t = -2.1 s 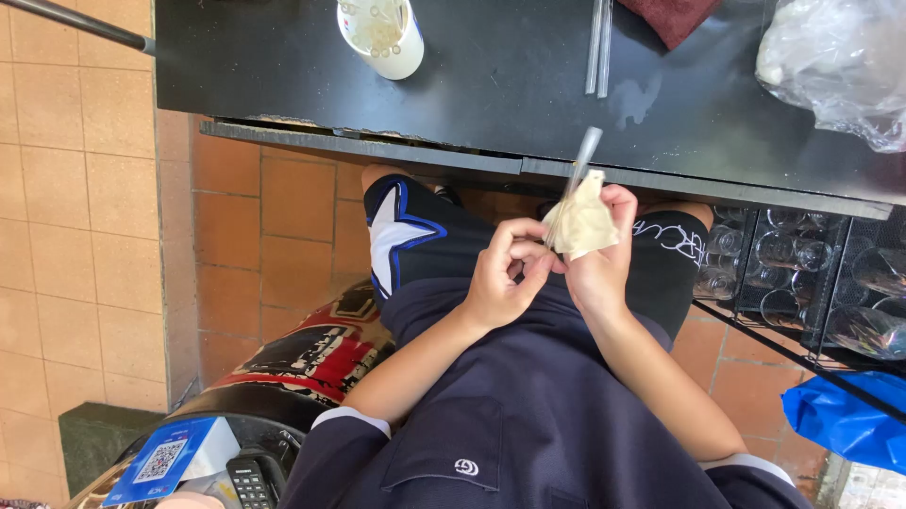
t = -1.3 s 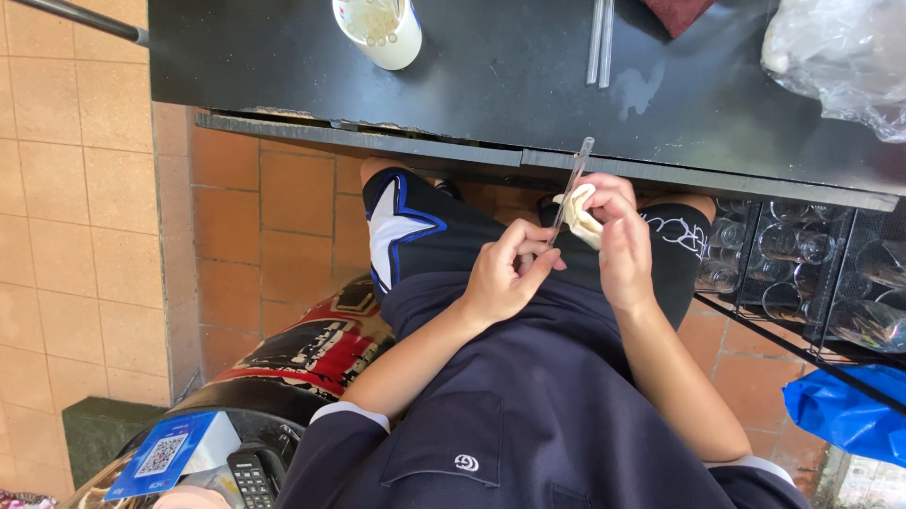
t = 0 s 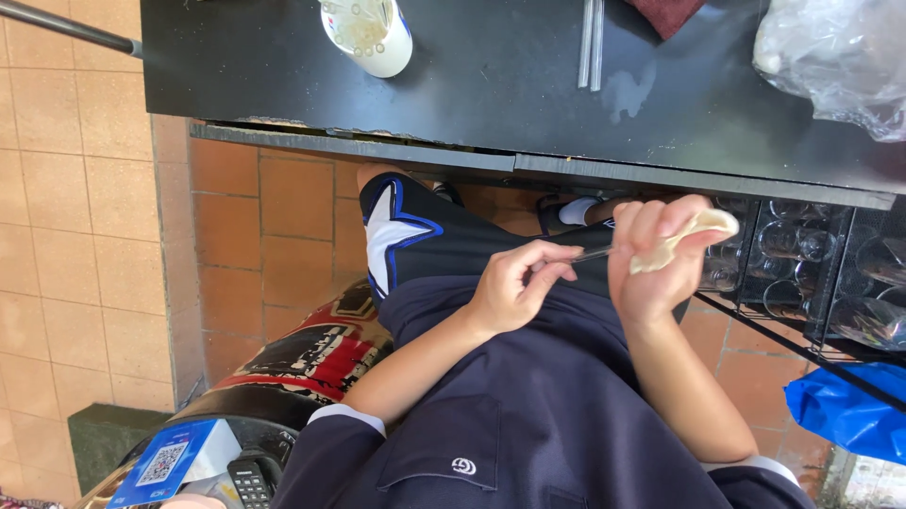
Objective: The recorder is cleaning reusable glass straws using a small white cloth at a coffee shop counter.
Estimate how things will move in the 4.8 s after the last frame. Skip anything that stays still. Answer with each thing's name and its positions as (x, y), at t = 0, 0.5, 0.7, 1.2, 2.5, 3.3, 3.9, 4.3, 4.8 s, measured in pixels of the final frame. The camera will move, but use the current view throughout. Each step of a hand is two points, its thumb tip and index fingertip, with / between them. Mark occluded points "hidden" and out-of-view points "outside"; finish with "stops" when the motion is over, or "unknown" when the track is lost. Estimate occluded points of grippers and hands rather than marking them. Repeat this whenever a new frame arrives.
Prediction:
small white cloth: (685, 238) (607, 239) (641, 230) (576, 241) (564, 227) (572, 224) (526, 261) stops
clear glass straw: (623, 246) (613, 230) (585, 238) (613, 222) (582, 198) (593, 194) (507, 233) (488, 232) (490, 231)
left hand: (560, 266)/(572, 253) (545, 255)/(554, 240) (537, 259)/(546, 240) (542, 252)/(546, 242) (542, 252)/(544, 248) (540, 244)/(543, 260) (490, 214)/(504, 185) (467, 210)/(467, 196) (468, 209)/(458, 198)
right hand: (728, 234)/(662, 238) (646, 228)/(598, 204) (688, 216)/(632, 198) (606, 230)/(561, 214) (566, 223)/(531, 214) (572, 220)/(537, 220) (528, 250)/(510, 268) (516, 255)/(512, 267) (518, 256)/(518, 269)

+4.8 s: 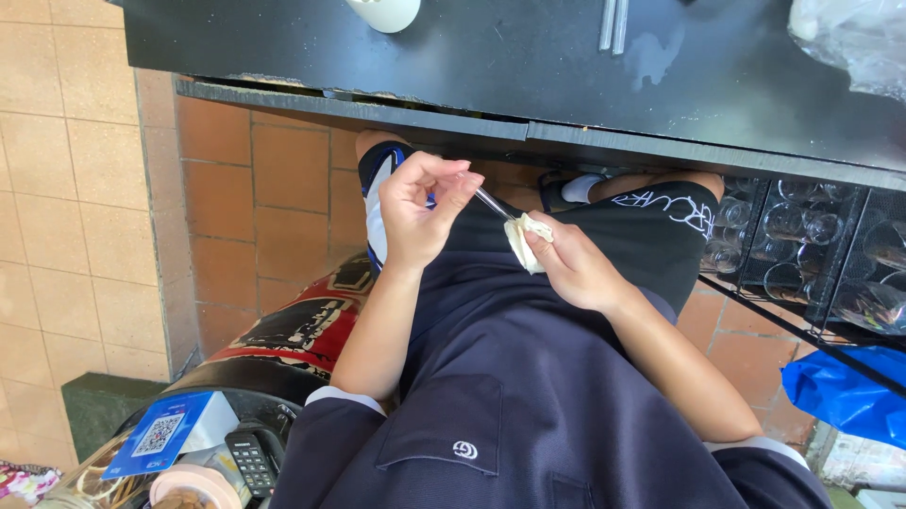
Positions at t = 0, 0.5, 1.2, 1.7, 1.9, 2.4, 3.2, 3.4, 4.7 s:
small white cloth: (528, 240) (520, 222) (518, 235) (525, 229) (517, 227) (547, 231) (539, 243) (533, 251) (533, 234)
clear glass straw: (497, 206) (521, 205) (495, 201) (496, 204) (496, 205) (505, 193) hidden hidden hidden
left hand: (474, 182)/(464, 170) (509, 196)/(508, 178) (470, 173)/(469, 152) (509, 202)/(506, 186) (476, 188)/(473, 171) (453, 181)/(449, 166) (525, 215)/(521, 200) (535, 225)/(531, 208) (523, 207)/(524, 194)
right hand: (526, 233)/(524, 246) (515, 204)/(503, 200) (518, 223)/(515, 239) (524, 212)/(516, 222) (517, 225)/(524, 232) (547, 222)/(535, 232) (581, 233)/(540, 233) (539, 233)/(534, 215) (541, 210)/(524, 219)

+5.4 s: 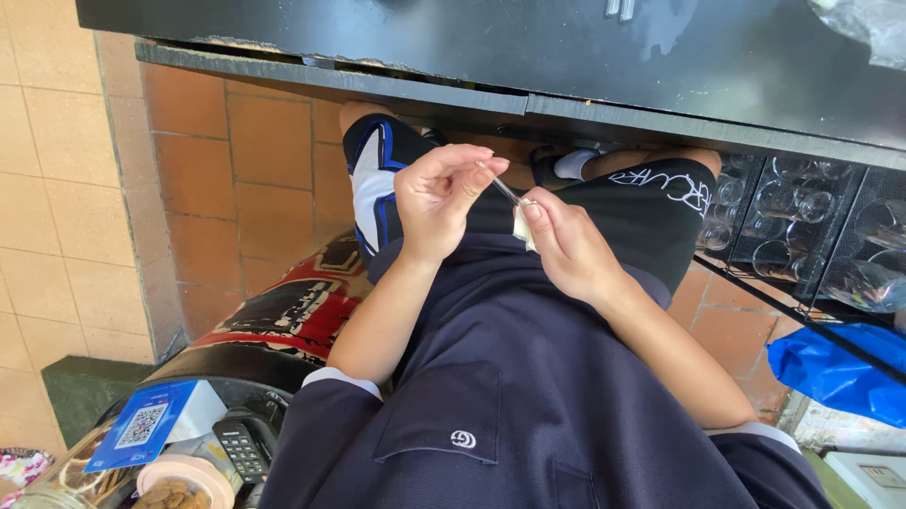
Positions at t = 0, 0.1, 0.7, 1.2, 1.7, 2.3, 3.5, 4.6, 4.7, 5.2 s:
small white cloth: (524, 223) (522, 224) (580, 201) (531, 217) (522, 220) (560, 197) (526, 226) (541, 198) (534, 210) (520, 226)
clear glass straw: (510, 195) (507, 194) (493, 179) (501, 184) (508, 189) (520, 204) (484, 182) hidden hidden (502, 186)
left hand: (488, 172)/(486, 154) (482, 168)/(482, 152) (449, 149)/(446, 131) (528, 183)/(529, 165) (480, 159)/(479, 142) (490, 179)/(489, 165) (449, 153)/(443, 135) (522, 186)/(518, 167) (530, 193)/(526, 172) (474, 157)/(473, 138)
right hand: (525, 203)/(523, 223) (524, 204)/(522, 223) (600, 173)/(569, 184) (547, 186)/(517, 189) (524, 201)/(524, 221) (578, 162)/(536, 171) (527, 201)/(516, 231) (590, 165)/(526, 172) (543, 191)/(523, 167) (529, 212)/(524, 222)

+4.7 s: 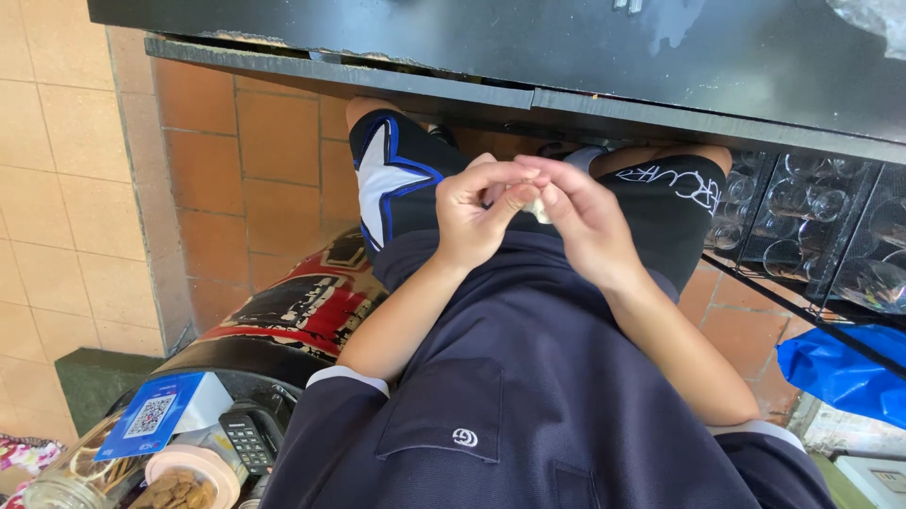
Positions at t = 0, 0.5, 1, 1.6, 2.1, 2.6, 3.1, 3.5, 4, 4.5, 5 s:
small white cloth: (538, 208) (524, 224) (562, 199) (516, 222) (533, 216) (528, 217) (535, 222) (538, 213) (543, 223) (574, 182) (627, 151)
clear glass straw: hidden (506, 184) (509, 201) (482, 181) (536, 221) (534, 220) (506, 190) (528, 201) (515, 199) (569, 201) (604, 180)
left hand: (533, 191)/(530, 170) (477, 154)/(476, 136) (466, 155)/(461, 137) (456, 148)/(453, 125) (515, 188)/(517, 173) (510, 180)/(508, 161) (483, 158)/(482, 140) (511, 178)/(509, 157) (490, 170)/(486, 150) (527, 178)/(531, 151) (575, 226)/(572, 235)
right hand: (547, 189)/(527, 165) (533, 210)/(527, 220) (582, 189)/(553, 188) (527, 220)/(520, 229) (544, 214)/(515, 216) (538, 218)/(521, 224) (542, 221)/(534, 234) (543, 209)/(532, 232) (553, 223)/(535, 241) (576, 187)/(550, 195) (633, 154)/(601, 156)

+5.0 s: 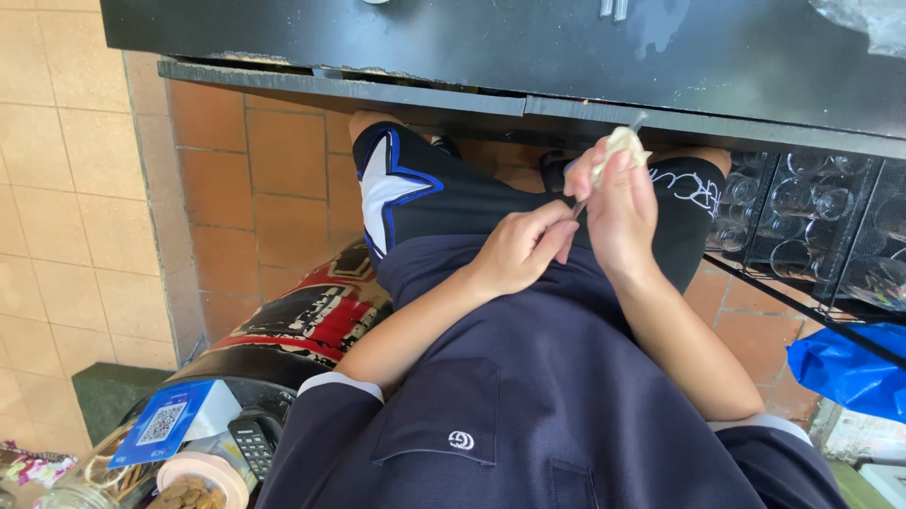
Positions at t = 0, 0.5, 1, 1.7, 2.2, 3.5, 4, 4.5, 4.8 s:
small white cloth: (621, 150) (754, 117) (646, 134) (573, 165) (552, 155) (555, 179) (597, 155) (621, 195) (620, 190)
clear glass straw: (597, 178) (524, 69) outside outside stops
left hand: (572, 225)/(569, 235) (510, 129)/(511, 154) outside (534, 158)/(539, 154) (481, 144)/(495, 145) (522, 166)/(521, 158) (511, 178)/(524, 168) outside outside
right hand: (626, 153)/(596, 156) (777, 116)/(737, 118) (653, 133)/(618, 126) (582, 162)/(593, 148) (633, 144)/(613, 150) (539, 199)/(540, 161) (630, 149)/(615, 116) (623, 156)/(584, 133) (600, 166)/(578, 150)

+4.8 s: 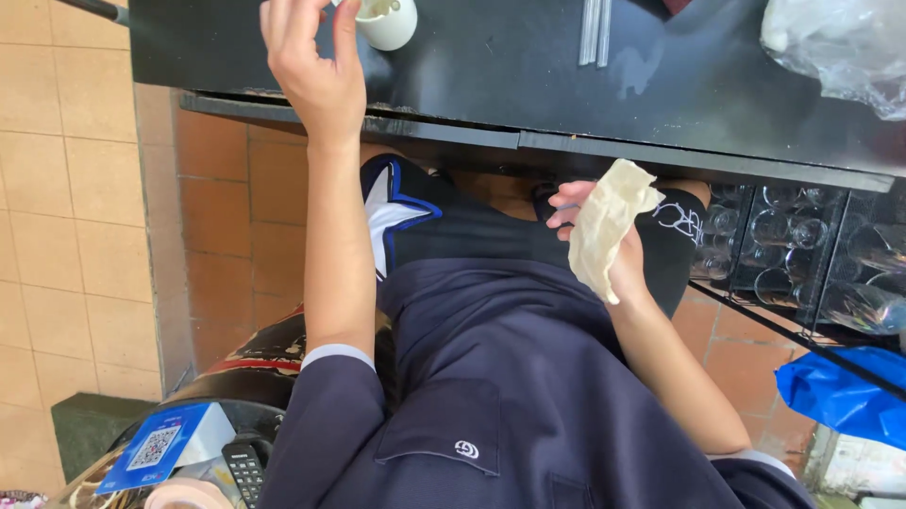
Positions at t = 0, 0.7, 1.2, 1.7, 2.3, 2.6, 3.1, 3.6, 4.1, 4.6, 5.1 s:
small white cloth: (610, 226) (600, 234) (595, 193) (600, 174) (684, 171) (688, 180) (653, 187) (625, 195) (693, 164) (620, 197) (690, 148)
clear glass straw: (337, 4) (303, 83) (531, 194) (570, 230) (595, 213) (591, 211) (585, 205) (601, 193) (593, 209) (609, 187) (589, 202)
left hand: outside (233, 141)/(215, 123) (492, 201)/(491, 204) (571, 250)/(562, 242) (558, 241)/(558, 234) (560, 239)/(567, 219) (551, 236)/(551, 215) (555, 232)/(560, 213) (556, 239)/(562, 216) (550, 228)/(553, 215) (551, 235)/(551, 226)
right hand: (590, 205)/(570, 189) (566, 228)/(566, 223) (598, 166)/(616, 124) (583, 174)/(715, 121) (641, 161)/(627, 174) (663, 173)/(636, 182) (628, 191)/(597, 177) (595, 190)/(579, 180) (660, 162)/(638, 161) (589, 193)/(574, 189) (663, 143)/(639, 144)

